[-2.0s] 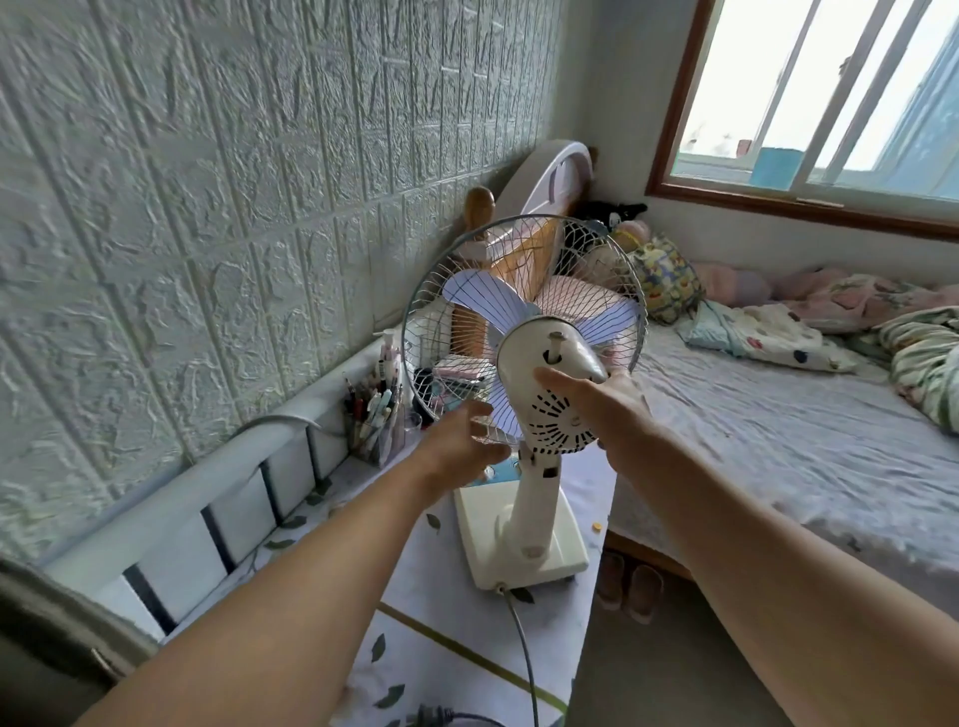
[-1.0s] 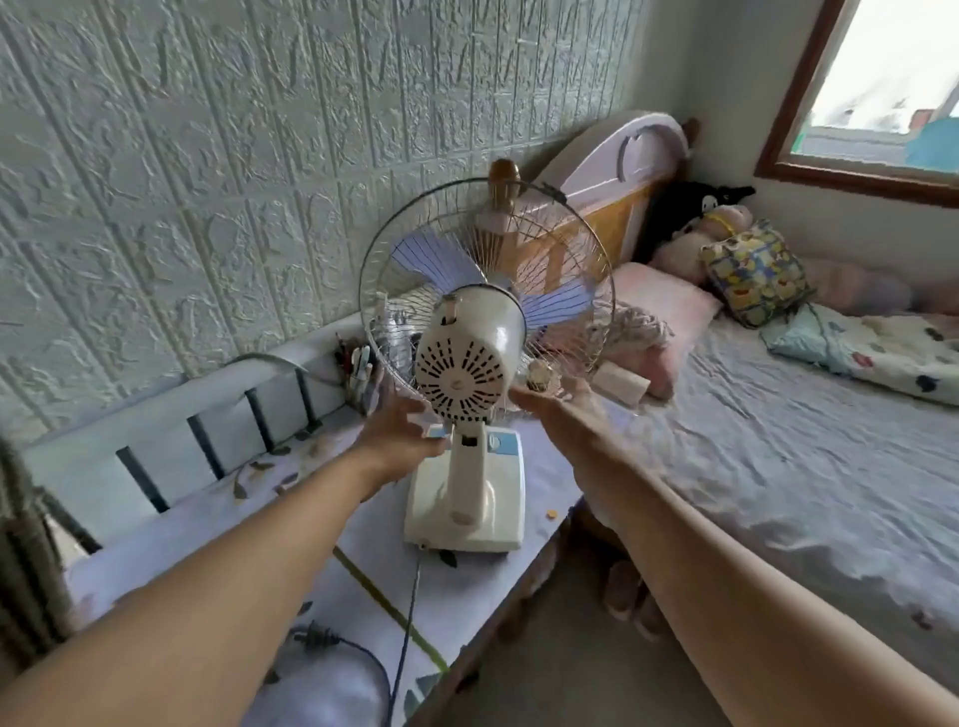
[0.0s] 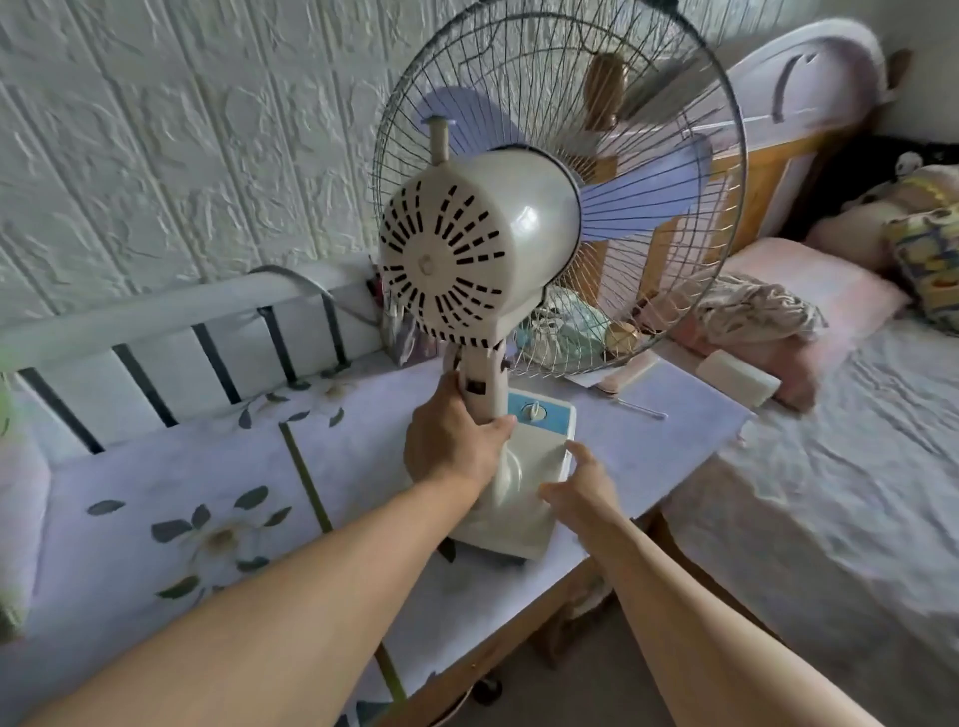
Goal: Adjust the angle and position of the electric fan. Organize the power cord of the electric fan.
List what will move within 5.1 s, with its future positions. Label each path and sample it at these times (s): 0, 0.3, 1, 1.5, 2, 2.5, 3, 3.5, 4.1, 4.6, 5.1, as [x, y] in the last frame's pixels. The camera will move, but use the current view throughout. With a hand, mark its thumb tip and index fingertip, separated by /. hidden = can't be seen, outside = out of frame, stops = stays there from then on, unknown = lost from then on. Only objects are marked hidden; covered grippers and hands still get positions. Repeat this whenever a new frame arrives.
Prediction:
white electric fan with blue blades: [517, 277] [516, 274] [508, 279] [509, 275] [519, 267] [522, 260] [493, 261] [483, 262] stops
gray fan power cord with plug: [343, 718] [343, 718] [343, 718] [343, 718] [343, 718] [343, 718] [343, 718] [298, 621] outside outside outside
left hand: [510, 411]/[470, 380] [484, 420]/[452, 383] [428, 423]/[382, 385] [431, 423]/[387, 398] [440, 403]/[411, 361] [440, 391]/[425, 350] [374, 453]/[351, 407] [343, 511]/[352, 514] [63, 534]/[61, 546] outside outside
right hand: [546, 488]/[566, 439] [519, 503]/[553, 460] [510, 472]/[572, 461] [515, 464]/[546, 480] [519, 476]/[562, 501] [513, 464]/[552, 499] [452, 498]/[517, 480] [425, 510]/[473, 478] [219, 478]/[233, 435] outside [58, 481]/[33, 477]

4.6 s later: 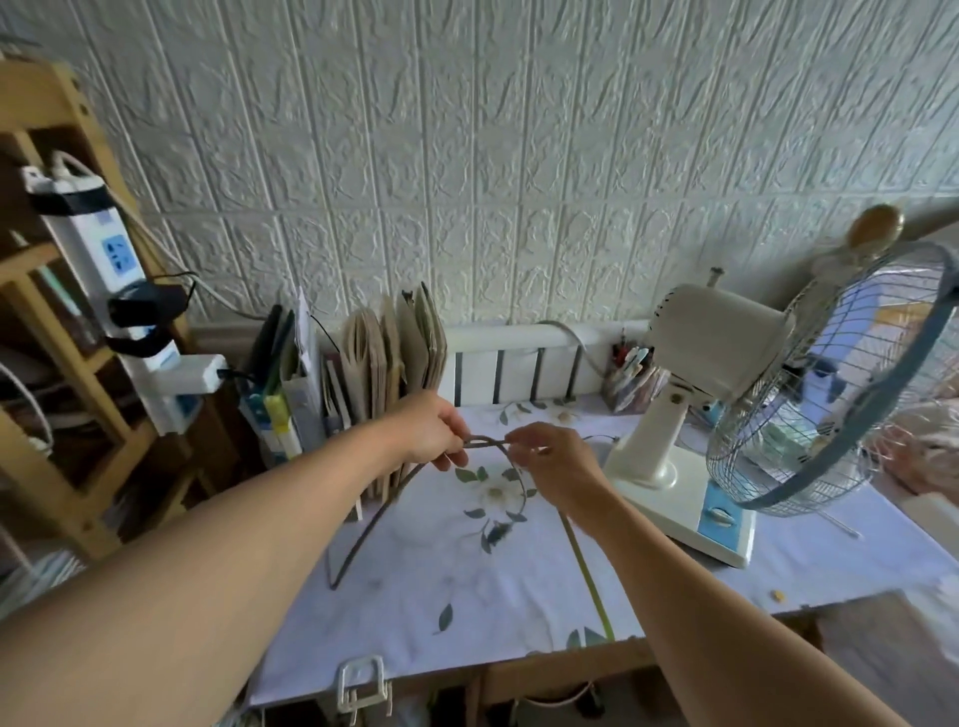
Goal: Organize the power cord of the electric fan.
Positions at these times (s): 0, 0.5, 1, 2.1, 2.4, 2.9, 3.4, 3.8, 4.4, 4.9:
gray fan power cord with plug: [477, 442] [491, 435] [492, 406] [468, 355] [438, 325] [371, 313] [318, 310] [185, 306] outside [165, 218]
left hand: [456, 440]/[469, 441] [473, 442]/[481, 435] [476, 420]/[482, 410] [448, 368]/[443, 368] [406, 337]/[413, 358] [331, 308]/[334, 348] [261, 324]/[264, 363] [241, 366]/[244, 396] [158, 291]/[186, 288] [177, 254]/[184, 231]
right hand: [512, 445]/[503, 438] [531, 444]/[521, 439] [558, 350]/[539, 344] [520, 385]/[513, 391] [509, 372]/[505, 377] [504, 337]/[495, 364] [505, 329]/[484, 357] [378, 296]/[359, 329] [366, 378]/[346, 368] [296, 305]/[277, 294]

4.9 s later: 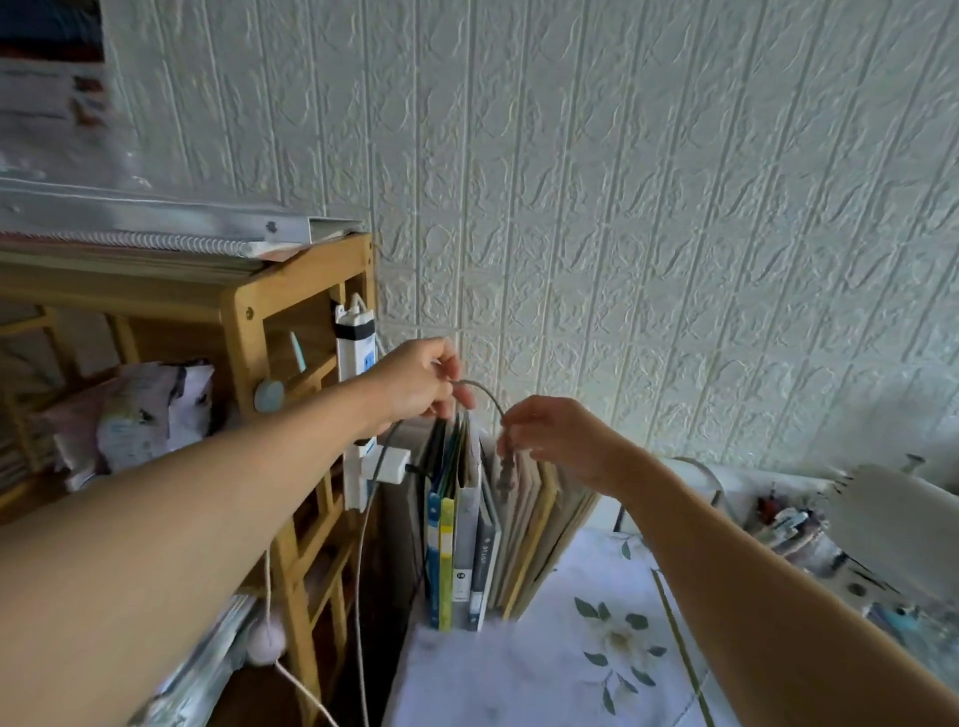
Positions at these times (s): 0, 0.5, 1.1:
gray fan power cord with plug: [474, 384] [478, 404] [464, 435]
left hand: [437, 387]/[456, 377] [441, 424]/[457, 418] [441, 444]/[441, 429]
right hand: [510, 438]/[502, 429] [520, 406]/[511, 401] [521, 411]/[508, 406]

